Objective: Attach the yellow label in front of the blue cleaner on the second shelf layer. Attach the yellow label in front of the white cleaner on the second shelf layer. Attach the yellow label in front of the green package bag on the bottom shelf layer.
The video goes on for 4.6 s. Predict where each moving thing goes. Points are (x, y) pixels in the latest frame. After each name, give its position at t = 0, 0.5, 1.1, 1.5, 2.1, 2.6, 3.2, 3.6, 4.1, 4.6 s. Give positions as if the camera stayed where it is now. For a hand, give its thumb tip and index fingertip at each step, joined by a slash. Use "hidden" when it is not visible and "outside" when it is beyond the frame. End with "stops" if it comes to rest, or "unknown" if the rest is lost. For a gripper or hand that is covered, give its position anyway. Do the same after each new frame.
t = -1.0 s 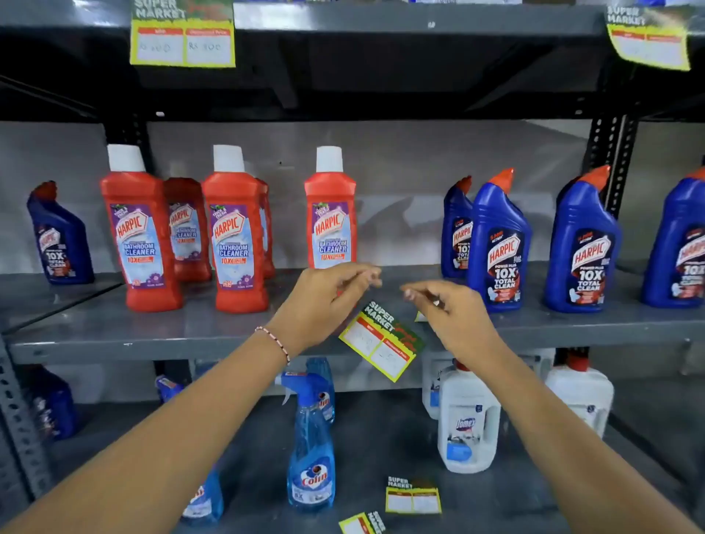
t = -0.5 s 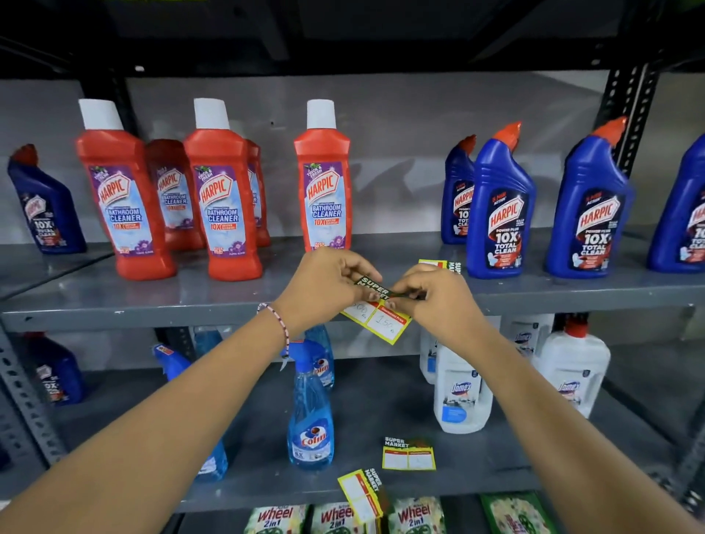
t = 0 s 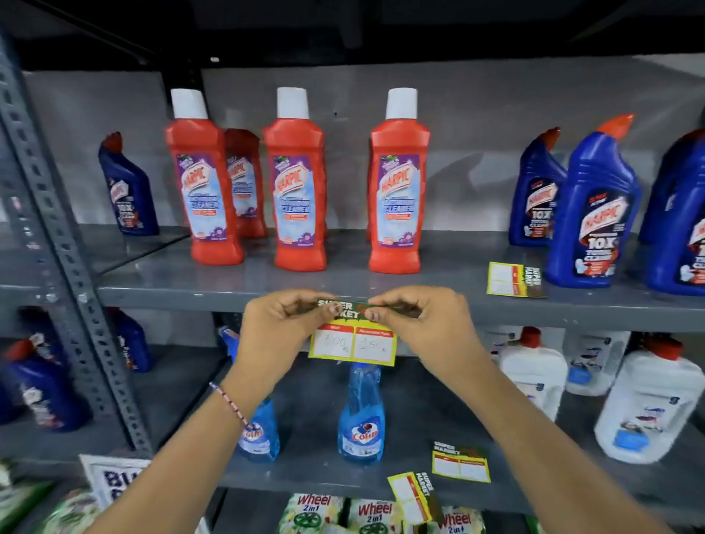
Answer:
yellow supermarket price label: (355, 333) (288, 320) (293, 326) stops
yellow supermarket price label: (515, 280) (515, 280) (515, 280) (517, 279) (513, 255) (650, 336) (676, 342) (664, 338) (678, 336) hidden
left hand: (334, 310)/(334, 302) (266, 299)/(256, 301) (307, 259)/(306, 249) (496, 271)/(492, 266) (511, 245)/(519, 242) (651, 317)/(649, 314) (694, 316)/(687, 326) (677, 303)/(646, 327) (463, 467)/(455, 446) (413, 490)/(418, 477)
right hand: (373, 315)/(371, 303) (294, 298)/(296, 291) (402, 283)/(385, 260) (524, 284)/(544, 282) (533, 263)/(539, 257) (679, 326)/(683, 309) outside outside (547, 468)/(548, 462) (438, 497)/(433, 484)

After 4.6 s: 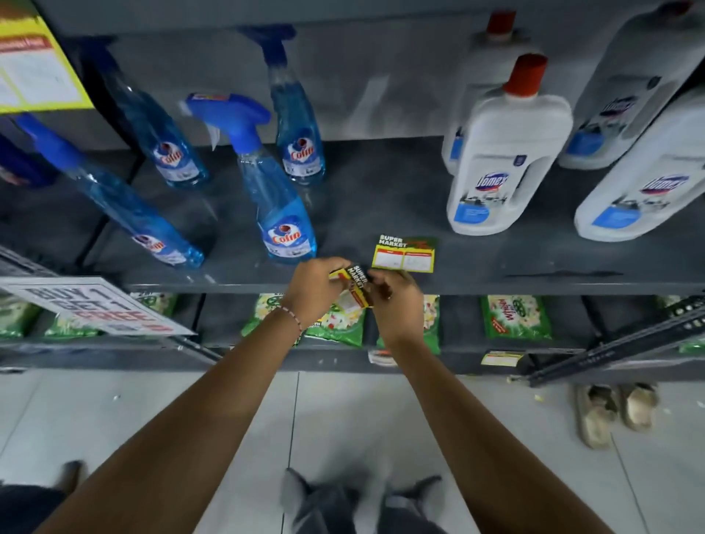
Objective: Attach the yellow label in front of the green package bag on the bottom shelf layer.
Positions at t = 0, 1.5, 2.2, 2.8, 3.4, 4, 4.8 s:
yellow supermarket price label: (352, 286) (237, 306) (236, 297) stops
yellow supermarket price label: (404, 253) (404, 253) (404, 253) (402, 252) (404, 255) (523, 307) (568, 299)
left hand: (344, 284)/(351, 272) (217, 287)/(215, 302) (274, 282)/(279, 275) (387, 237)/(380, 232) (384, 244)/(384, 238) (517, 288)/(511, 288) (555, 287)/(543, 299)
right hand: (371, 288)/(368, 277) (242, 292)/(243, 288) (315, 273)/(319, 270) (395, 250)/(418, 237) (408, 254)/(408, 241) (531, 304)/(540, 293) (569, 290)/(595, 293)

